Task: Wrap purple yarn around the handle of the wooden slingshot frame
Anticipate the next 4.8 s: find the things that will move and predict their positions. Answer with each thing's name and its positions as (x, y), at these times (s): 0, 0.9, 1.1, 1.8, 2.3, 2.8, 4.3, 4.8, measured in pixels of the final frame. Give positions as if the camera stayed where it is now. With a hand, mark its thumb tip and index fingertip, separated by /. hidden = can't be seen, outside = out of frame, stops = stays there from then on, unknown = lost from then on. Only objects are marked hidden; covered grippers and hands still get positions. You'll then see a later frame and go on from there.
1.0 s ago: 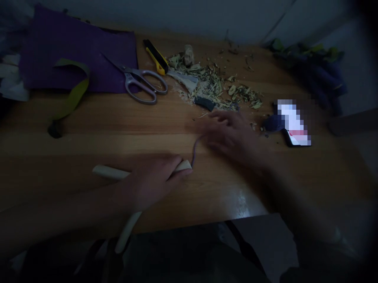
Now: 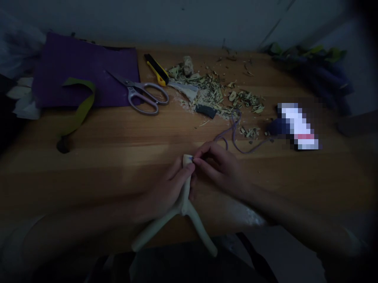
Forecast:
Y-shaped wooden slingshot frame: (184, 204) (183, 206) (182, 206) (178, 208) (176, 211) (171, 218) (148, 227) (183, 209)
left hand: (194, 162)/(194, 173) (190, 161)/(193, 180) (192, 160)/(194, 180) (194, 160)/(193, 181) (189, 158)/(193, 182) (196, 166)/(198, 192) (197, 171)/(204, 195) (194, 185)/(194, 182)
right hand: (195, 162)/(197, 161) (196, 164)/(196, 163) (197, 163)/(196, 163) (197, 165)/(196, 164) (198, 165)/(202, 164) (199, 173)/(200, 172) (199, 176)/(202, 175) (206, 164)/(212, 165)

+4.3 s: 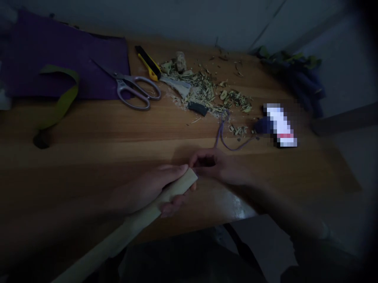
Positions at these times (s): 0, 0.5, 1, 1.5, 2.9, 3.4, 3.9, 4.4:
Y-shaped wooden slingshot frame: (137, 222) (173, 203) (168, 200) (166, 205) (144, 205) (151, 210) stops
left hand: (188, 166)/(194, 189) (185, 180)/(184, 177) (184, 154)/(184, 170) (186, 156)/(188, 171) (193, 180)/(190, 196) (191, 165)/(188, 185) (186, 162)/(184, 182) (186, 160)/(187, 183)
right hand: (190, 171)/(193, 171) (196, 159)/(202, 161) (190, 162)/(195, 163) (189, 165)/(191, 166) (190, 170)/(195, 170) (190, 184)/(190, 168) (191, 174)/(197, 174) (191, 174)/(185, 171)

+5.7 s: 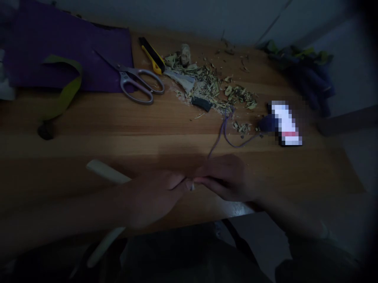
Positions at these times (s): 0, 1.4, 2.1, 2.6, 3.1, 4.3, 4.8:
Y-shaped wooden slingshot frame: (142, 200) hidden (150, 200) (150, 200) (149, 201) (152, 205) (153, 211)
right hand: (198, 182)/(195, 185) (199, 176)/(199, 184) (197, 175)/(196, 180) (194, 172)/(199, 178) (196, 181)/(201, 184) (199, 176)/(207, 183) (196, 173)/(202, 177)

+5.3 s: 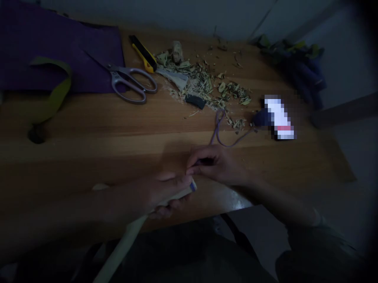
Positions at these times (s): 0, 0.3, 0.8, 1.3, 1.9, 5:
Y-shaped wooden slingshot frame: (141, 219) (137, 211) (135, 209) (139, 203) (144, 199) (141, 204)
purple yarn strand: (217, 127) (215, 129) (213, 130) (211, 137) (211, 129) (198, 152)
left hand: (195, 172)/(188, 198) (191, 185)/(180, 204) (188, 176)/(180, 194) (188, 159)/(181, 179) (182, 147)/(182, 165) (189, 161)/(179, 178)
right hand: (186, 173)/(190, 174) (183, 180)/(187, 181) (190, 181)/(190, 181) (193, 185)/(192, 186) (197, 155)/(200, 155) (216, 131)/(212, 123)

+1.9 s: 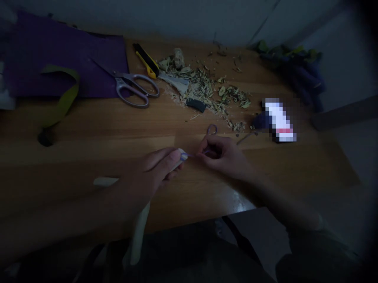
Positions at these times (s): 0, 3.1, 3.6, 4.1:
Y-shaped wooden slingshot frame: (146, 200) (143, 205) (145, 203) (157, 198)
purple yarn strand: (211, 132) (199, 154) (199, 154) (210, 138)
left hand: (183, 149)/(183, 167) (189, 163)/(180, 180) (188, 165)/(181, 180) (185, 151)/(182, 168)
right hand: (197, 157)/(201, 157) (216, 134)/(212, 126) (269, 99)/(269, 86) (182, 171)/(187, 170)

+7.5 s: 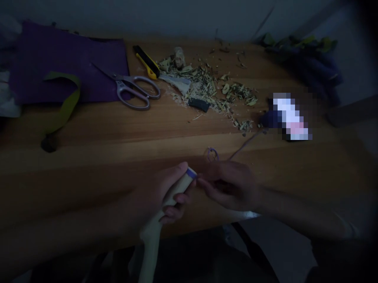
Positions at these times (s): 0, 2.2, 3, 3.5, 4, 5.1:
Y-shaped wooden slingshot frame: (152, 228) (149, 231) (181, 203) stops
purple yarn strand: (213, 157) (232, 160) (247, 146) (243, 147) stops
left hand: (186, 161)/(192, 188) (194, 185)/(181, 203) (190, 159)/(194, 169) (185, 155)/(193, 169) (187, 157)/(193, 170) (187, 159)/(192, 170)
right hand: (200, 184)/(203, 190) (197, 192)/(199, 191) (199, 165)/(202, 166) (196, 165)/(197, 165) (196, 168)/(198, 167) (197, 169)/(199, 168)

